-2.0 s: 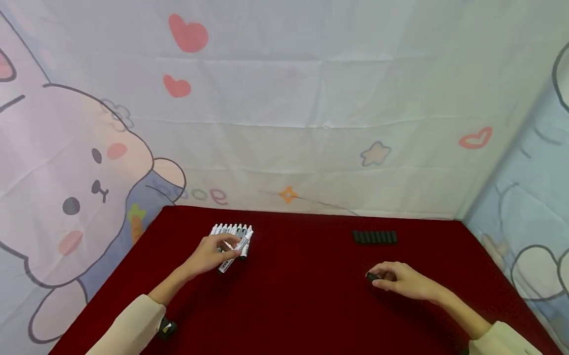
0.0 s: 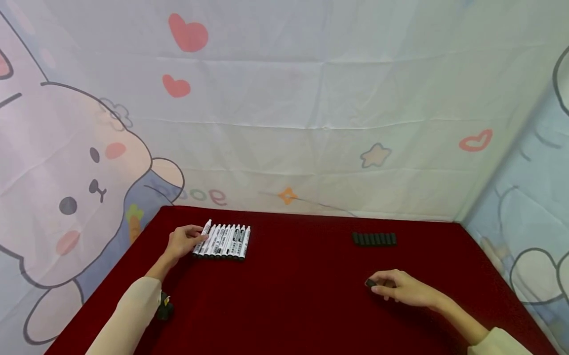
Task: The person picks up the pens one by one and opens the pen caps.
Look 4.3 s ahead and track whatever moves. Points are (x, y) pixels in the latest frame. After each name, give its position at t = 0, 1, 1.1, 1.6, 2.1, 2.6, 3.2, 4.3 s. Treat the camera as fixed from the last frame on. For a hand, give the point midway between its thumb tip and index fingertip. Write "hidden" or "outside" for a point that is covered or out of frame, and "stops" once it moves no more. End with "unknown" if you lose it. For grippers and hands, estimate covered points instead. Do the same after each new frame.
black pen cap: (371, 284) (370, 284) (371, 284) (373, 281) (377, 279) (392, 268) (405, 257) (413, 241)
left hand: (209, 230) (209, 232) (208, 232) (208, 232) (207, 228) (216, 224) (242, 228) (274, 247)
right hand: (363, 279) (364, 280) (364, 280) (365, 278) (368, 276) (383, 266) (395, 254) (403, 235)

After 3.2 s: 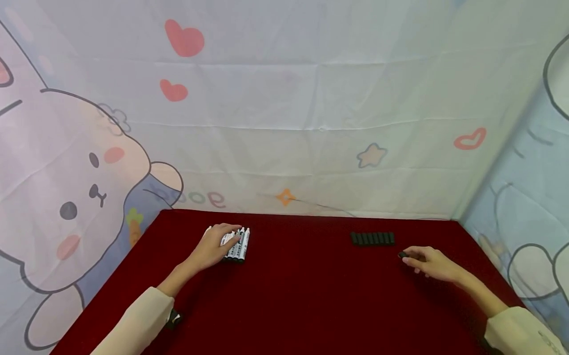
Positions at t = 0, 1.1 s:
black pen cap: (404, 255) (411, 239)
left hand: (242, 229) (274, 248)
right hand: (394, 253) (402, 233)

